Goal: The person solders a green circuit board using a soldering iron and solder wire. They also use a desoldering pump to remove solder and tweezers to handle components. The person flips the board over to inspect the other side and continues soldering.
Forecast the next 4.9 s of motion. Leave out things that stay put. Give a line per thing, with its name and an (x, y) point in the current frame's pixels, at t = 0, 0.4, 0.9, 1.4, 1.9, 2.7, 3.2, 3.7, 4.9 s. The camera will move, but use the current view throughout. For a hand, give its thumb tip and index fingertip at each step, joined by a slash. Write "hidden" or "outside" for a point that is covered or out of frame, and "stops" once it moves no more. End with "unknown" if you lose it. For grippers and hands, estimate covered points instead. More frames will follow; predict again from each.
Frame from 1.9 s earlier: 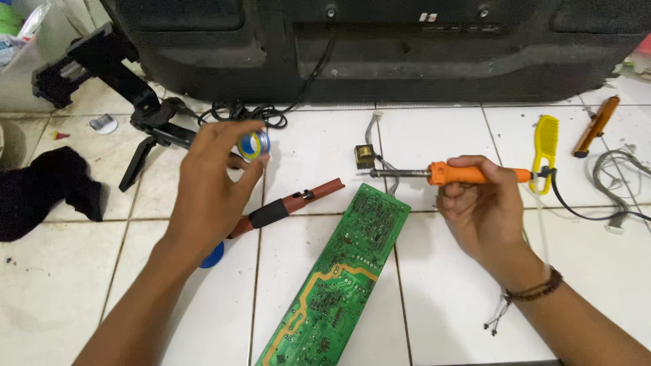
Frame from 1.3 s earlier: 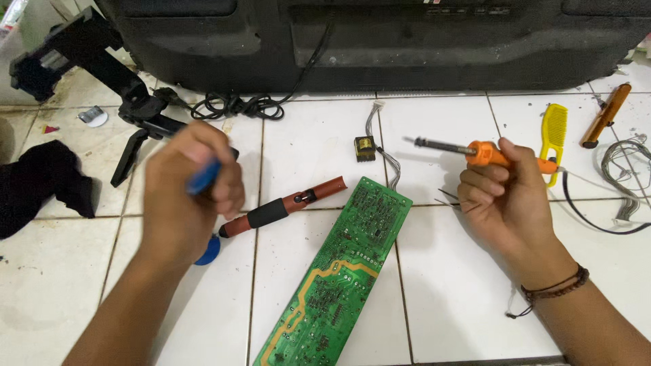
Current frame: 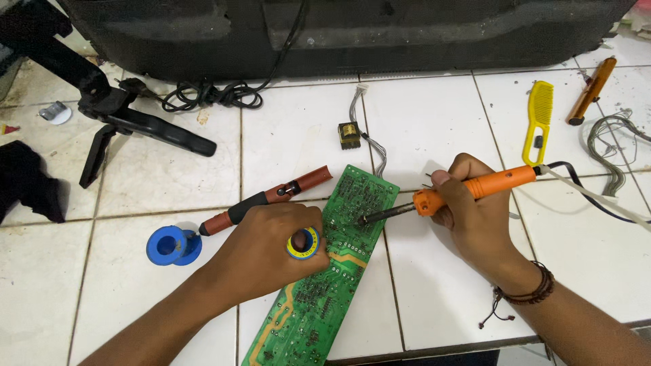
left hand: (320, 250)/(317, 249) (323, 250)/(318, 246) (322, 251)/(320, 247) (321, 251)/(316, 249) (319, 250)/(316, 248) (317, 251)/(317, 246) (323, 252)/(318, 247) (323, 250)/(320, 245) (329, 244)/(323, 228)
right hand: (436, 174)/(461, 198) (435, 180)/(458, 200) (432, 176)/(458, 202) (432, 168)/(460, 203) (433, 173)/(461, 204) (429, 177)/(450, 208) (429, 180)/(453, 208) (429, 181)/(454, 207) (430, 182)/(443, 205)

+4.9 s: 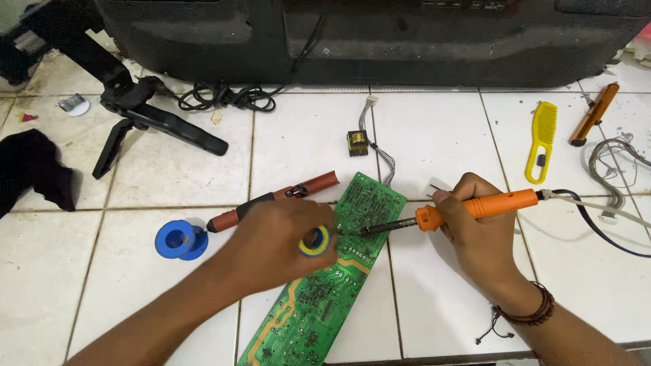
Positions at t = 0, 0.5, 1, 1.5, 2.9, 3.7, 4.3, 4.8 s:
small blue solder wire spool: (314, 240) (228, 185) (225, 190) (222, 195) stops
red and black desoldering pump: (273, 199) (273, 199) (275, 198) (280, 167) (287, 234) (288, 241) stops
left hand: (337, 247)/(332, 231) (244, 179)/(241, 182) (289, 211)/(282, 178) (279, 170)/(295, 131) (306, 248)/(308, 224) (314, 258)/(312, 240) stops
right hand: (437, 192)/(449, 215) (439, 189)/(461, 216) (438, 187)/(458, 215) (437, 186)/(461, 210) (435, 186)/(454, 214) (439, 186)/(459, 216) stops

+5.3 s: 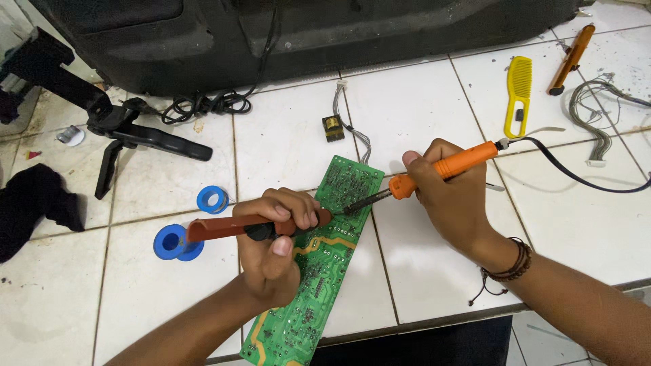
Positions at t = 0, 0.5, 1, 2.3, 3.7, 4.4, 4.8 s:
orange soldering iron: (420, 179) (447, 158) (435, 169) (445, 136) (294, 162) (321, 169) (324, 169)
red and black desoldering pump: (259, 225) (349, 143) (160, 201) (76, 174) (145, 177) (75, 174) (83, 156)
left hand: (284, 236)/(281, 221) (350, 174)/(367, 163) (123, 208)/(180, 229) (20, 161)/(72, 164) (95, 159)/(114, 158) (14, 154)/(36, 162) (40, 139)/(56, 127)
right hand: (409, 152)/(432, 184) (440, 131)/(450, 157) (429, 147)/(449, 171) (463, 123)/(446, 128) (271, 209)/(273, 201) (293, 211)/(299, 210) (294, 211)/(302, 206)

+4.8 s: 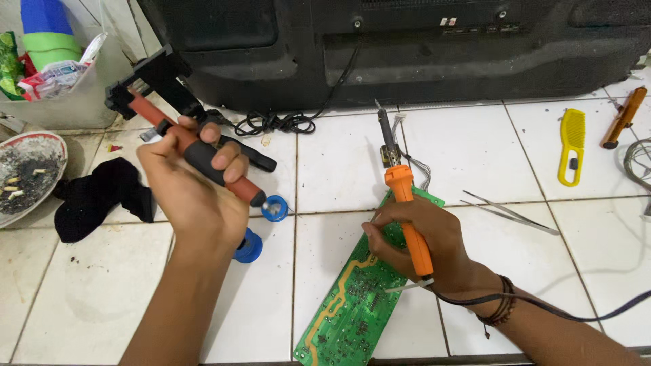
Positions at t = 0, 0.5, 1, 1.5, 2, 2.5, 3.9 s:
orange soldering iron: (402, 191) (403, 191) (412, 193) (407, 203) (405, 197) (407, 188) (399, 211)
red and black desoldering pump: (200, 155) (219, 167) (252, 175) (294, 198) (294, 198) (294, 196) (317, 210)
left hand: (174, 136)/(186, 128) (199, 149)/(209, 139) (235, 160)/(247, 154) (276, 185)/(286, 179) (274, 188)/(284, 179) (282, 179)/(285, 181) (310, 189)/(316, 190)
right hand: (367, 227)/(378, 223) (369, 227)/(380, 217) (371, 235)/(386, 227) (368, 240)/(382, 240) (367, 240)/(379, 239) (375, 227)/(380, 227) (372, 258)/(384, 261)

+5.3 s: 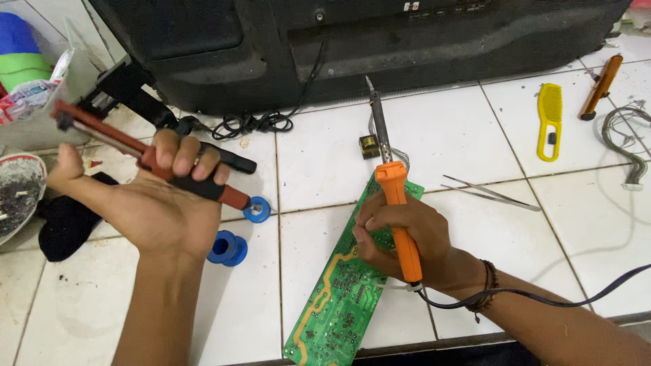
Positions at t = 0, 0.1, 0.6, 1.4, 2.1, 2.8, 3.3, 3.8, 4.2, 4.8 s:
orange soldering iron: (394, 185) (393, 186) (396, 185) (397, 188) (399, 183) (506, 153) (509, 157) stops
red and black desoldering pump: (163, 162) (161, 153) (172, 164) (128, 161) (155, 176) (288, 164) (319, 187) (299, 205) stops
green and tan circuit board: (351, 272) (351, 272) (351, 272) (351, 272) (351, 272) (351, 272) (351, 272) (350, 261) (386, 292) (383, 286)
metal tweezers: (491, 194) (491, 194) (491, 194) (491, 194) (491, 194) (491, 194) (491, 194) (484, 211) (602, 238) (488, 347)
left hand: (68, 154)/(159, 173) (66, 136)/(164, 147) (60, 135)/(151, 159) (67, 139)/(93, 139) (122, 149)/(124, 160) (295, 182)/(294, 157) (330, 211)/(326, 187) (353, 261)/(352, 257) (372, 303)/(382, 306) (413, 318)/(408, 275)
right hand: (359, 232)/(373, 225) (360, 232)/(372, 228) (362, 233)/(375, 228) (364, 233)/(378, 232) (401, 245)/(393, 208) (562, 145)/(528, 157) (520, 190)/(514, 174) (488, 228)/(490, 204) (610, 262)/(617, 255) (487, 353)/(492, 361)

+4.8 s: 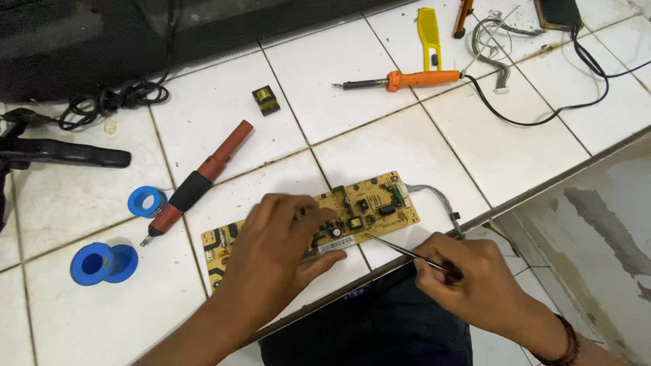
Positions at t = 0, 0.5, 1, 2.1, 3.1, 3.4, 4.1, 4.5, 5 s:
green and tan circuit board: (310, 233) (321, 235) (340, 253) (269, 240) (268, 229) (270, 236) (306, 229) (313, 225) (305, 228)
metal tweezers: (415, 256) (402, 267) (397, 258) (426, 229) (388, 194) (403, 170) hidden hidden (437, 309)
small yellow and black transformer: (355, 223) (355, 223) (355, 223) (320, 237) (313, 229) (308, 229) (317, 227) (312, 226) (293, 228)
left hand: (345, 253)/(331, 213) (339, 251)/(349, 222) (347, 253)/(347, 223) (303, 246)/(302, 224) (310, 244)/(312, 223) (303, 260)/(300, 222) (301, 267)/(289, 218) (298, 257)/(279, 242) (282, 254)/(251, 251)
right hand: (415, 261)/(420, 266) (400, 269)/(402, 270) (398, 269)/(401, 265) (430, 242)/(437, 229) (383, 208)/(384, 194) (374, 203)/(394, 198) (342, 297)/(393, 235) (330, 315)/(388, 302) (294, 328)/(383, 297)

